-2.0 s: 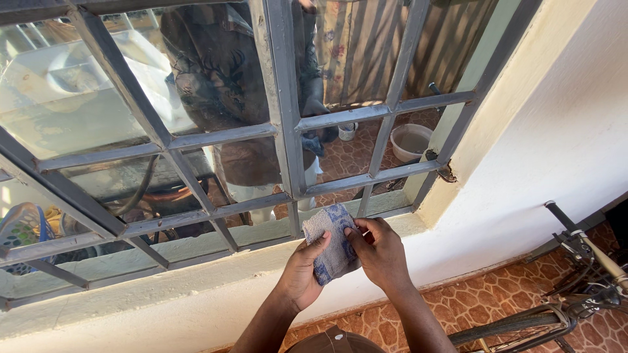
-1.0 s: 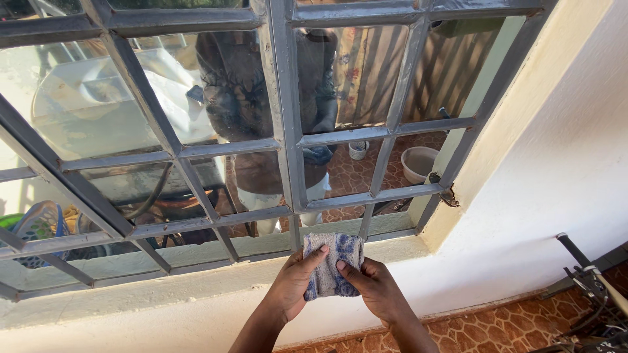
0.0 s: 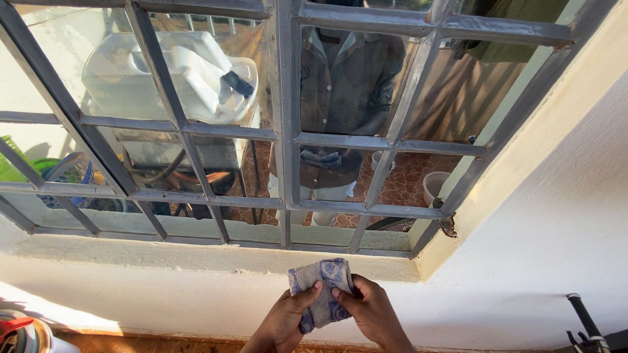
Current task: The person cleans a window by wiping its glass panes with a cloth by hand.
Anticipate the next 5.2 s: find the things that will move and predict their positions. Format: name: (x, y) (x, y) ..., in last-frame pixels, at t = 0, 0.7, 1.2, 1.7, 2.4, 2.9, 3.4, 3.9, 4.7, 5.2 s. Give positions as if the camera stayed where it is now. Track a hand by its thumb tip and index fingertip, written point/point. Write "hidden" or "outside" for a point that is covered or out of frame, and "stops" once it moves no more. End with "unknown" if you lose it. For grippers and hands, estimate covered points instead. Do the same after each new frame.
blue and grey patterned cloth: (322, 291) (294, 302) (285, 312) (467, 137) (445, 90) (492, 71) (491, 85) (477, 133) (408, 154) (381, 205)
left hand: (316, 282)/(327, 282) (283, 290)/(295, 281) (276, 305)/(295, 304) (296, 264)/(304, 255) (333, 278)/(337, 272) (333, 282)/(338, 273) (332, 284)/(337, 274) (335, 291)/(338, 278) (347, 297)/(345, 284) (342, 292)/(344, 281)
right hand: (336, 294)/(336, 289) (303, 295)/(311, 273) (291, 313)/(289, 299) (427, 141)/(455, 122) (408, 111)/(442, 78) (437, 92)/(485, 61) (446, 95)/(495, 70) (441, 141)/(481, 123) (399, 168)/(420, 143) (358, 213)/(381, 192)

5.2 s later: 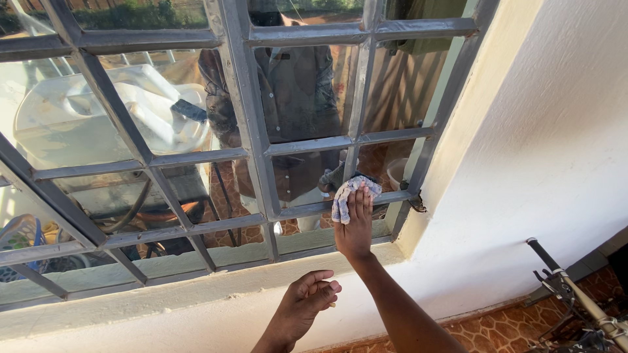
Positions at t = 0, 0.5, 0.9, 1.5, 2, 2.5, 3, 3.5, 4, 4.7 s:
blue and grey patterned cloth: (354, 197) (360, 184) (356, 191) (402, 159) (382, 163) (390, 164) (393, 188) (387, 200) (370, 209) (346, 195)
left hand: (335, 286)/(335, 275) (338, 285)/(337, 279) (339, 283)/(336, 278) (344, 287)/(341, 282) (343, 289)/(340, 282) (337, 291)/(333, 285) (342, 297)/(337, 291) (341, 297)/(336, 290) (340, 304)/(338, 295) (336, 296)/(332, 288)
right hand: (336, 210)/(352, 186) (344, 199)/(358, 175) (342, 206)/(356, 180) (384, 166)/(406, 149) (362, 173)/(384, 151) (373, 176)/(394, 157) (374, 197)/(396, 179) (366, 205)/(393, 190) (356, 219)/(371, 199) (330, 208)/(347, 185)

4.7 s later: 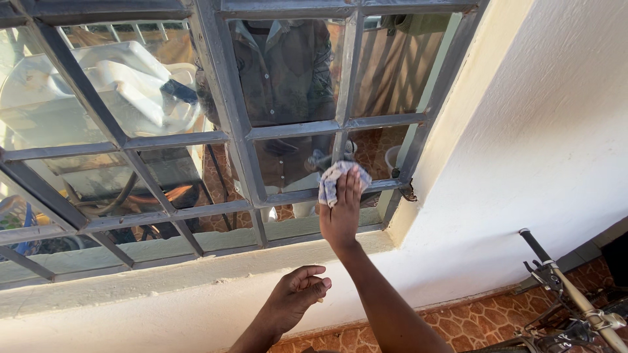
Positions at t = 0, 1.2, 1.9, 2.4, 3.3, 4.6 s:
blue and grey patterned cloth: (342, 181) (345, 193) (344, 203) (379, 195) (321, 213) (269, 210)
left hand: (328, 283)/(326, 274) (321, 283)/(319, 272) (311, 282)/(307, 277) (303, 280)/(301, 271) (281, 278)/(282, 266) (266, 279)/(267, 271)
right hand: (325, 194)/(344, 171) (324, 203)/(348, 186) (328, 198)/(352, 196) (362, 184)/(384, 188) (304, 211)/(330, 205) (265, 225)/(272, 197)

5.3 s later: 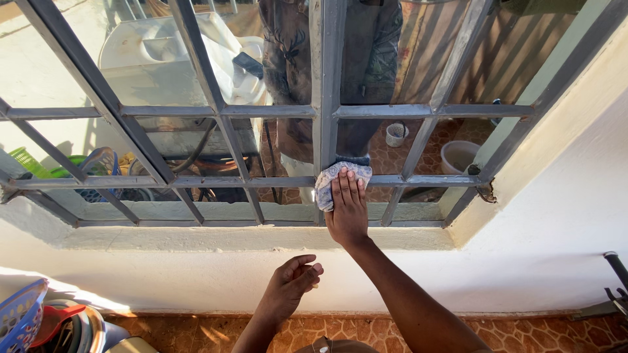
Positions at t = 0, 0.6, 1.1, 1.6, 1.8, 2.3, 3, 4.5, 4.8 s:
blue and grey patterned cloth: (341, 183) (346, 149) (360, 155) (342, 179) (344, 199) (318, 237) (256, 193) (247, 164) (273, 178)
left hand: (318, 268)/(317, 262) (314, 270)/(312, 266) (319, 271)/(320, 265) (321, 262)/(321, 257) (304, 250)/(299, 245) (320, 239)/(331, 237) (252, 194)/(261, 182) (280, 178)/(255, 160) (298, 190)/(278, 168)
right hand: (327, 196)/(337, 167) (329, 173)/(341, 144) (335, 176)/(343, 148) (330, 195)/(344, 169) (337, 209)/(336, 189) (320, 224)/(315, 238) (333, 221)/(343, 208) (331, 124)/(351, 90) (332, 123)/(352, 89)

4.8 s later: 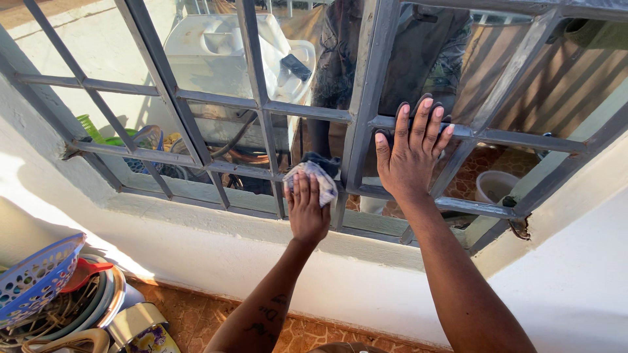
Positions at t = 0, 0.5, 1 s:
blue and grey patterned cloth: (311, 182) (286, 166) (284, 158)
left hand: (333, 198)/(317, 174) (306, 182)/(284, 159) (304, 176)/(281, 152)

